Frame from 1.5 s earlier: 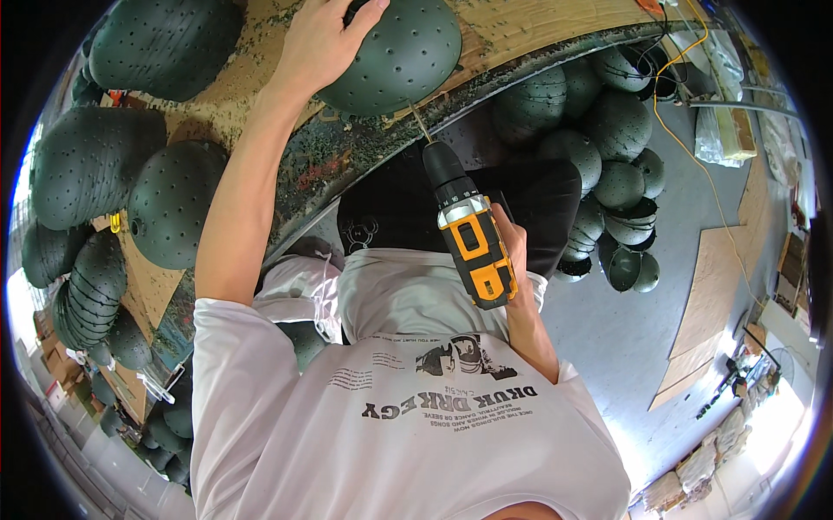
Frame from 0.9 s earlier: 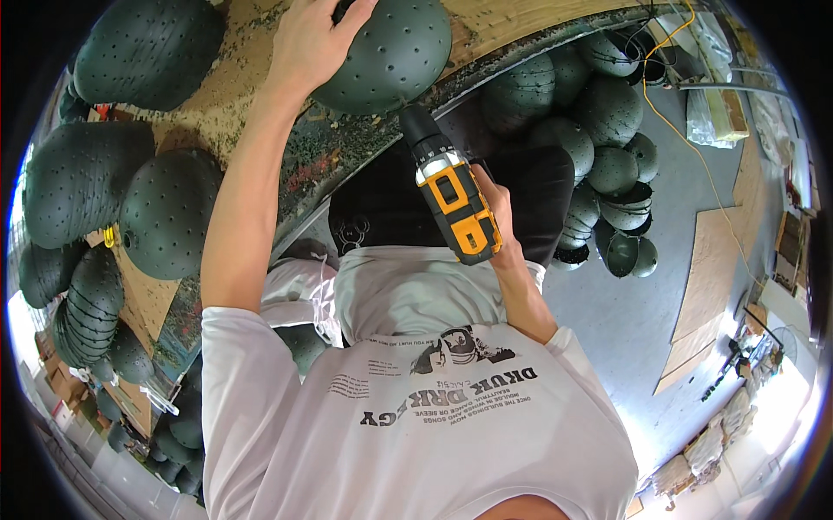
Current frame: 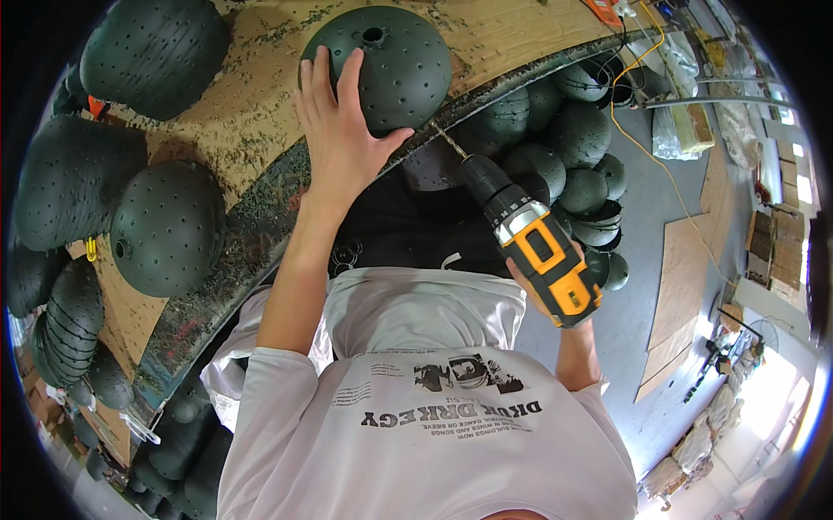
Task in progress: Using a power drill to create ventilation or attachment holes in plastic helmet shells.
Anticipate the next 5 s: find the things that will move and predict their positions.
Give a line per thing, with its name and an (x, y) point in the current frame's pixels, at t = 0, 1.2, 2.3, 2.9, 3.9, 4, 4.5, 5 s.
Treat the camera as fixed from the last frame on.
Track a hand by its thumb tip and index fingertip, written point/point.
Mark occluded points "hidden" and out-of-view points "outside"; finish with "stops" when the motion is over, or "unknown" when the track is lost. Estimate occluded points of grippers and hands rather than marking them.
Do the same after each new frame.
orange and black cordless drill: (536, 247) (578, 147) (577, 121) (581, 114) (596, 251) (596, 257) (579, 261) (587, 265)
right hand: (509, 267)/(520, 232) (554, 203)/(546, 170) (594, 215)/(567, 105) (601, 191)/(589, 109) (581, 269)/(574, 248) (576, 275)/(572, 251) (554, 285)/(556, 263) (559, 287)/(563, 274)

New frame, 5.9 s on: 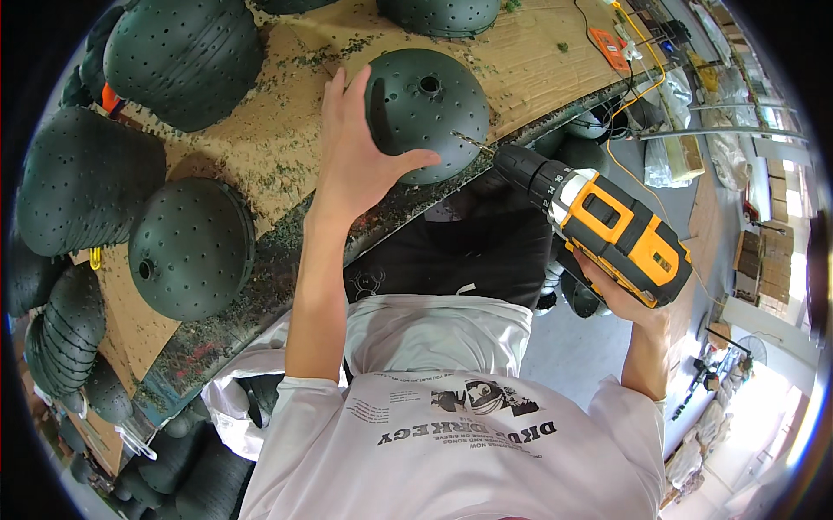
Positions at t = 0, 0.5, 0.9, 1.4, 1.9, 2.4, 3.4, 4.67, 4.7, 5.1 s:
orange and black cordless drill: (605, 224) (609, 214) (622, 220) (557, 198) (617, 219) (555, 281) (484, 276) (458, 261) (461, 266) (512, 293)
left hand: (429, 156)/(364, 69) (443, 156)/(398, 68) (446, 156)/(413, 67) (448, 154)/(419, 69) (447, 151)/(416, 68) (440, 100)/(395, 53) (457, 68)/(416, 39) (438, 68)/(406, 39) (438, 68)/(406, 40) (423, 76)/(388, 60)
right hand: (580, 260)/(579, 237) (589, 253)/(586, 229) (635, 286)/(643, 253) (561, 225)/(567, 173) (606, 269)/(612, 215) (529, 286)/(530, 274) (475, 279)/(483, 258) (461, 266)/(474, 241) (466, 271)/(478, 247) (503, 297)/(512, 285)

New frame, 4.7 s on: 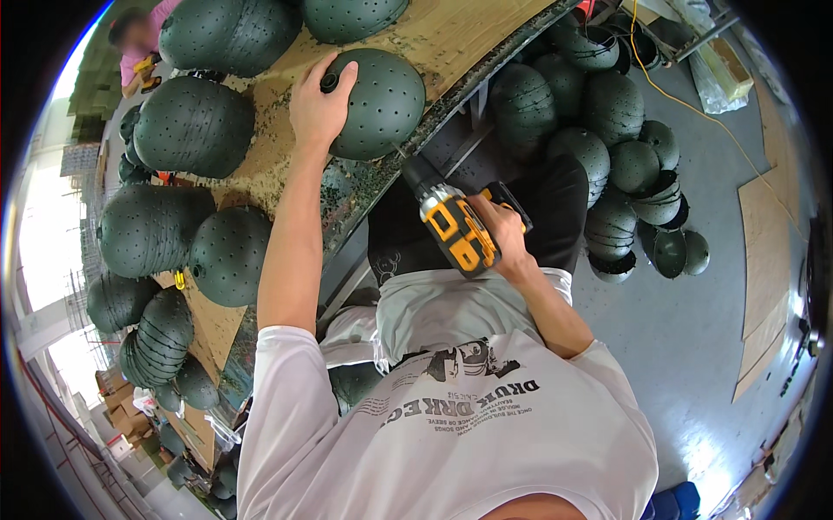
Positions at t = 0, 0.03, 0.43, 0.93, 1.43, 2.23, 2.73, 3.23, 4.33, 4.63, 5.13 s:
orange and black cordless drill: (452, 224) (456, 228) (521, 247) (527, 239) (523, 239) (549, 241) (535, 198) (496, 140) (413, 87) (478, 35) (429, 18)
left hand: (356, 66)/(333, 56) (356, 65)/(333, 56) (342, 78)/(317, 80) (394, 142)/(357, 96) (380, 131)/(350, 99) (319, 88)/(317, 73) (329, 96)/(317, 74) (379, 128)/(307, 88) (381, 124)/(311, 86) stops
right hand: (458, 228)/(463, 200) (464, 232)/(468, 205) (511, 252)/(517, 238) (510, 246)/(513, 246) (509, 246)/(511, 244) (527, 256)/(528, 241) (516, 216)/(511, 185) (496, 181)/(489, 145) (455, 106)/(412, 48) (513, 89)/(463, 53) (469, 66)/(429, 38)

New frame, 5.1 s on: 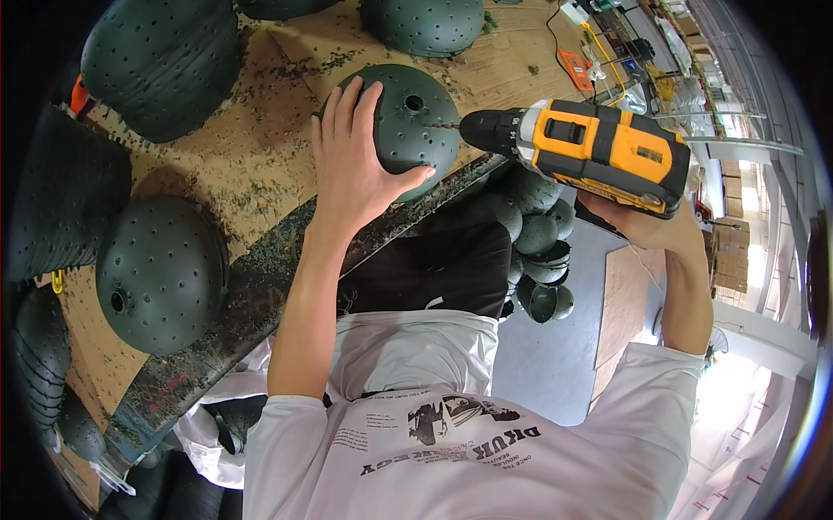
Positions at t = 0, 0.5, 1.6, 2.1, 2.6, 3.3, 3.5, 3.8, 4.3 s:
orange and black cordless drill: (586, 147) (596, 142) (554, 290) (501, 278) (463, 272) (464, 276) (465, 277) (442, 252) (551, 210)
left hand: (420, 167)/(379, 85) (422, 170)/(379, 87) (424, 160)/(418, 121) (291, 107)/(282, 86) (427, 110)/(393, 64) (423, 109)/(395, 66) (423, 112)/(400, 69) (418, 113)/(393, 72) (421, 101)/(400, 64)
right hand: (585, 201)/(580, 165) (599, 200)/(586, 160) (532, 304)/(533, 282) (482, 291)/(481, 282) (454, 284)/(459, 265) (453, 283)/(458, 263) (452, 278)/(458, 263) (438, 265)/(445, 242) (517, 208)/(517, 197)

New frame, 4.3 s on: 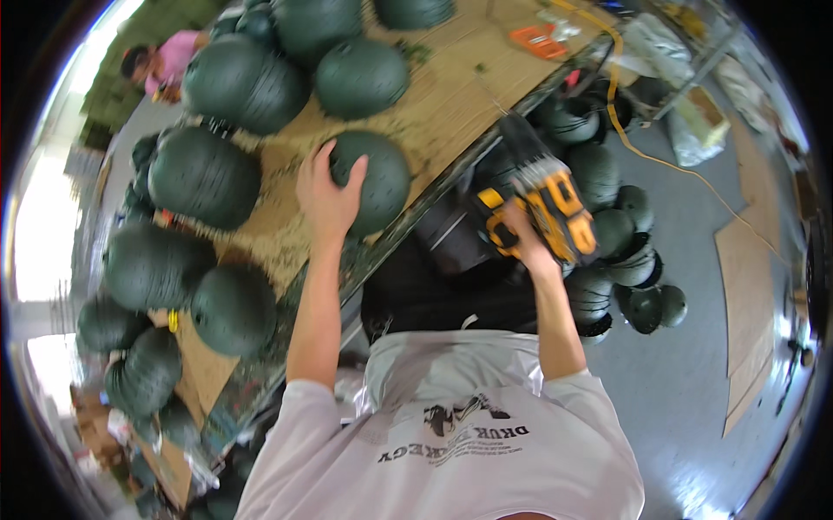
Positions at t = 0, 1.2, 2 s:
orange and black cordless drill: (547, 198) (435, 69) (509, 88)
dark green perforated helmet shell: (359, 182) (342, 180) (368, 183)
left hand: (361, 158)/(333, 141) (336, 159)/(317, 159) (368, 166)/(347, 161)
right hand: (504, 210)/(504, 199) (429, 95)/(446, 70) (483, 103)/(481, 87)

